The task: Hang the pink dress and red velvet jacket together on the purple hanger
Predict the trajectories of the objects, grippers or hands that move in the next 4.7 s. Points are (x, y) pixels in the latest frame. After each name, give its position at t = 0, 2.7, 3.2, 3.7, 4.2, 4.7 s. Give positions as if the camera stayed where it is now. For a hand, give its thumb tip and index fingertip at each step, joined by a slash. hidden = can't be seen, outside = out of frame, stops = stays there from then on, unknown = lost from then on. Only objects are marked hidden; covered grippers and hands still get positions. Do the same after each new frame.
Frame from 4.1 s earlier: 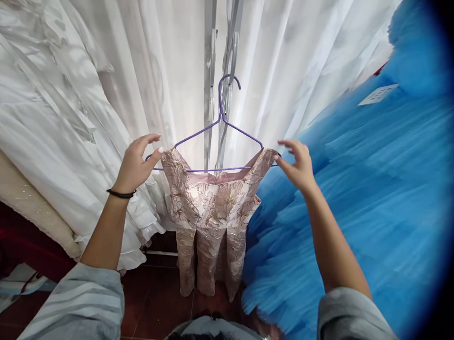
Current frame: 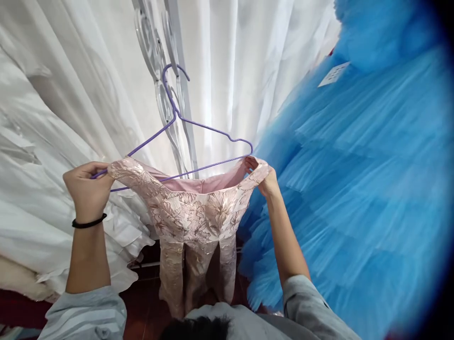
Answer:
pink floral dress: (197, 225) (185, 224) stops
red velvet jacket: hidden (204, 307) (217, 283) (204, 267) (205, 288) (220, 263)
left hand: (123, 166)/(115, 165) (198, 288)/(198, 284) (210, 285)/(207, 268) (165, 252)/(168, 248) (189, 254)/(187, 255) (192, 294)/(186, 294)
right hand: (253, 162)/(250, 158) (206, 294)/(208, 297) (227, 264)/(221, 270) (274, 218)/(264, 219) (198, 262)/(187, 238) (237, 219)/(222, 204)

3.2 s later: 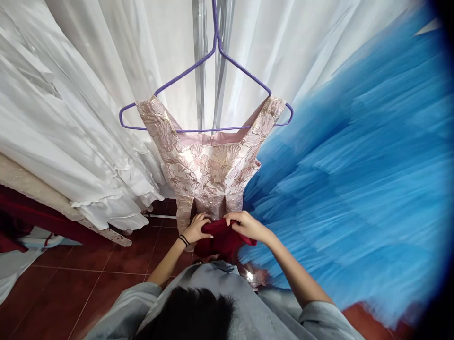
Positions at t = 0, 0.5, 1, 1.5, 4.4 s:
red velvet jacket: (221, 238) (214, 222) (215, 237) (233, 221) (181, 150)
left hand: (213, 239)/(212, 226) (178, 205)/(181, 202) (204, 209)/(202, 210) (201, 241)/(195, 240) (174, 106)/(163, 107)
right hand: (235, 225)/(228, 228) (295, 193)/(283, 192) (210, 217)/(203, 196) (262, 184)/(248, 167) unknown

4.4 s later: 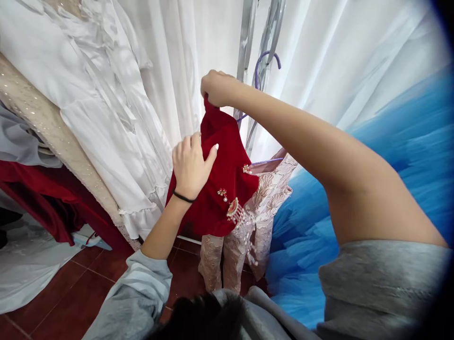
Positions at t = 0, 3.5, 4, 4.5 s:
left hand: (217, 146)/(207, 145) (207, 141)/(194, 149) stops

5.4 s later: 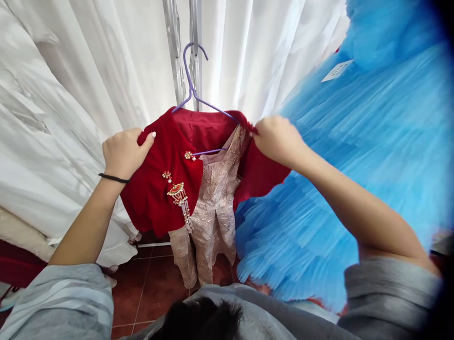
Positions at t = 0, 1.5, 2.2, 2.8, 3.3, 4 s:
red velvet jacket: (181, 170) (198, 152) (199, 164) (195, 168) (191, 166) (197, 168)
left hand: (152, 136)/(141, 147) (215, 175)/(202, 168) (192, 159)/(183, 158) (139, 143)/(131, 132) (119, 150)/(121, 150) (194, 141)/(198, 145)
right hand: (241, 128)/(246, 138) (240, 199)/(235, 207) unknown

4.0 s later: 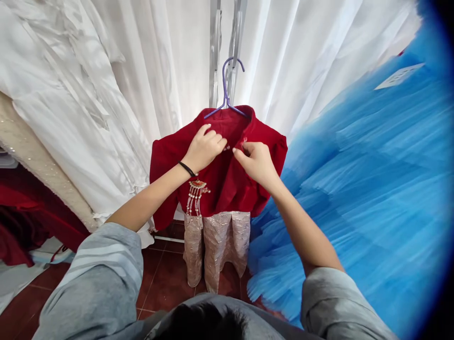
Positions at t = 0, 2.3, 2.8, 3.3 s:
pink floral dress: (216, 236) (216, 201) (214, 195) (212, 196)
red velvet jacket: (220, 170) hidden hidden (207, 299)
left hand: (221, 145)/(224, 148) (183, 203)/(181, 201) (181, 198)/(179, 194) (160, 139)/(148, 120)

